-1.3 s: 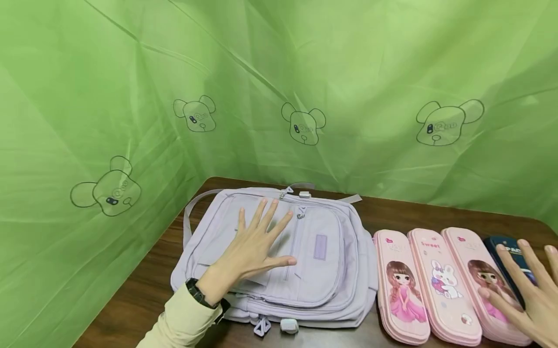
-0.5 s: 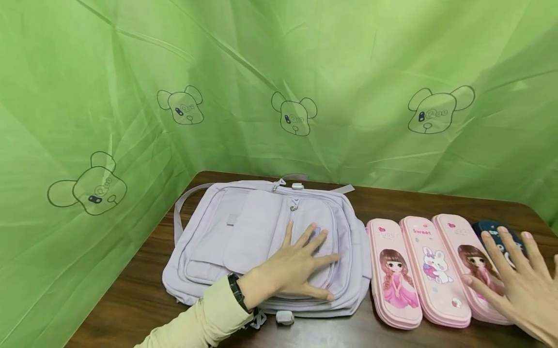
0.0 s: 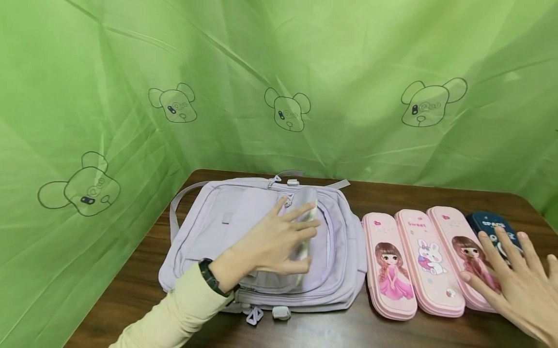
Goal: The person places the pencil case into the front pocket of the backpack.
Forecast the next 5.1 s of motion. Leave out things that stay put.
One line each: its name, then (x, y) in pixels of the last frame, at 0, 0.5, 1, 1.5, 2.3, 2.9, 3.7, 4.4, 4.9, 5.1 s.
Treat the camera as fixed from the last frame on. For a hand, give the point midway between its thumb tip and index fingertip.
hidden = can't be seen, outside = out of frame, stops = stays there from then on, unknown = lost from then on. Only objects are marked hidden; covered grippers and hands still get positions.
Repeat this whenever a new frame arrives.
pink pencil case with girl picture: (389, 265) (389, 265) (389, 265) (389, 265) (391, 274) (387, 275) (320, 256) (278, 260) stops
left hand: (313, 251) (249, 240) (228, 247) unknown
right hand: (473, 255) (472, 261) (413, 265) (372, 284) (396, 299) (426, 286) (362, 257) (309, 261) (290, 258) (289, 257)

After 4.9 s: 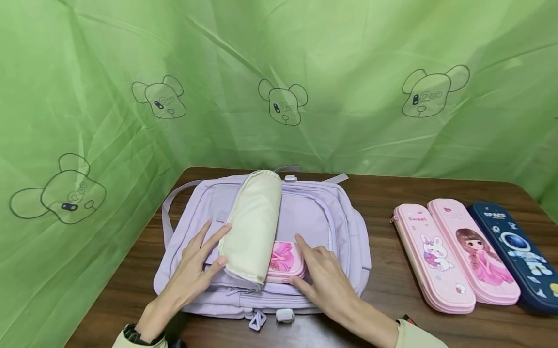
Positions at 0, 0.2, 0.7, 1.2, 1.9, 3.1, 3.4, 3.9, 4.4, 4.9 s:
pink pencil case with bunny picture: (433, 257) (433, 257) (433, 257) (433, 257) (420, 250) (361, 244) (353, 236) (328, 228) (321, 225) (297, 228)
right hand: (291, 259) (291, 258) (334, 266) (429, 277) (428, 273) (391, 249) (393, 238) (369, 230) (357, 218) (330, 226)

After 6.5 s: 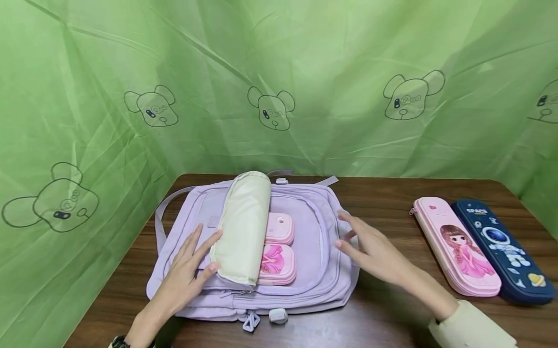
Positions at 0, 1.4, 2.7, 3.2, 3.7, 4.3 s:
pink pencil case with girl picture: (456, 246) (449, 241) (356, 222) (324, 244) (320, 248) (316, 259)
right hand: (337, 228) (440, 250) (361, 242) (337, 263) (333, 271) (332, 283)

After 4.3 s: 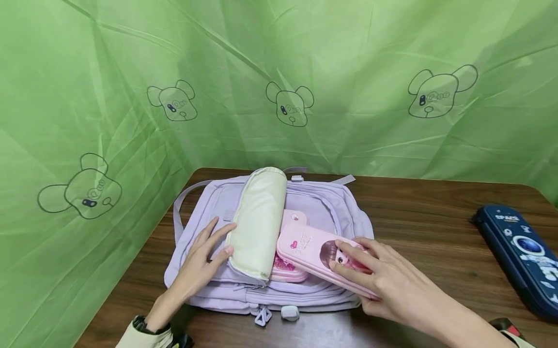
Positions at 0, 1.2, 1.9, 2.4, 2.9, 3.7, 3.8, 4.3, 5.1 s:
pink pencil case with girl picture: (330, 259) (309, 258) (334, 249) (324, 219) (320, 230) (307, 250) (305, 250) (301, 248) (299, 245)
left hand: (229, 238) (220, 232) (222, 235) (222, 235) (220, 231) (211, 230) (211, 230) (215, 230) (224, 227)
right hand: (345, 284) (323, 280) (358, 258) (344, 230) (340, 241) (328, 261) (326, 259) (321, 255) (314, 253)

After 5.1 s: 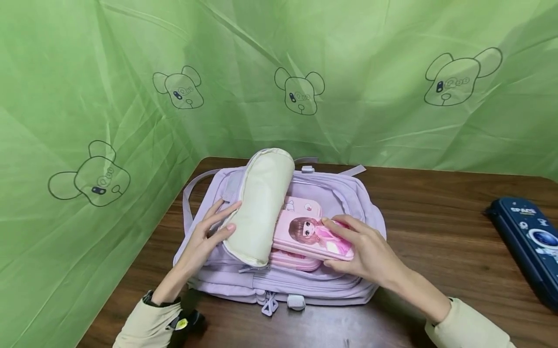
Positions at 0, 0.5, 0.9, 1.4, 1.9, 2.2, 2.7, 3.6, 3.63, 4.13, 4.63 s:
pink pencil case with girl picture: (309, 236) (299, 246) (299, 245) (304, 245) (300, 245) (297, 247) stops
left hand: (233, 217) (235, 218) (234, 219) (234, 220) (234, 222) (234, 222) (232, 222) (234, 228) stops
right hand: (324, 244) (311, 255) (312, 255) (331, 254) (320, 252) (314, 255) (313, 253) (309, 249) (309, 249) (314, 248) (355, 243)

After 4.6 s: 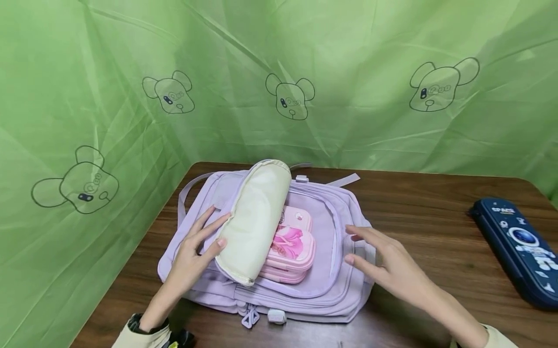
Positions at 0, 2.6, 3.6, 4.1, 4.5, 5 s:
navy astronaut pencil case: (522, 250) (466, 214) (349, 222) (331, 219) (326, 218) (323, 216)
right hand: (347, 245) (485, 222) (365, 234) (347, 230) (344, 229) (341, 226)

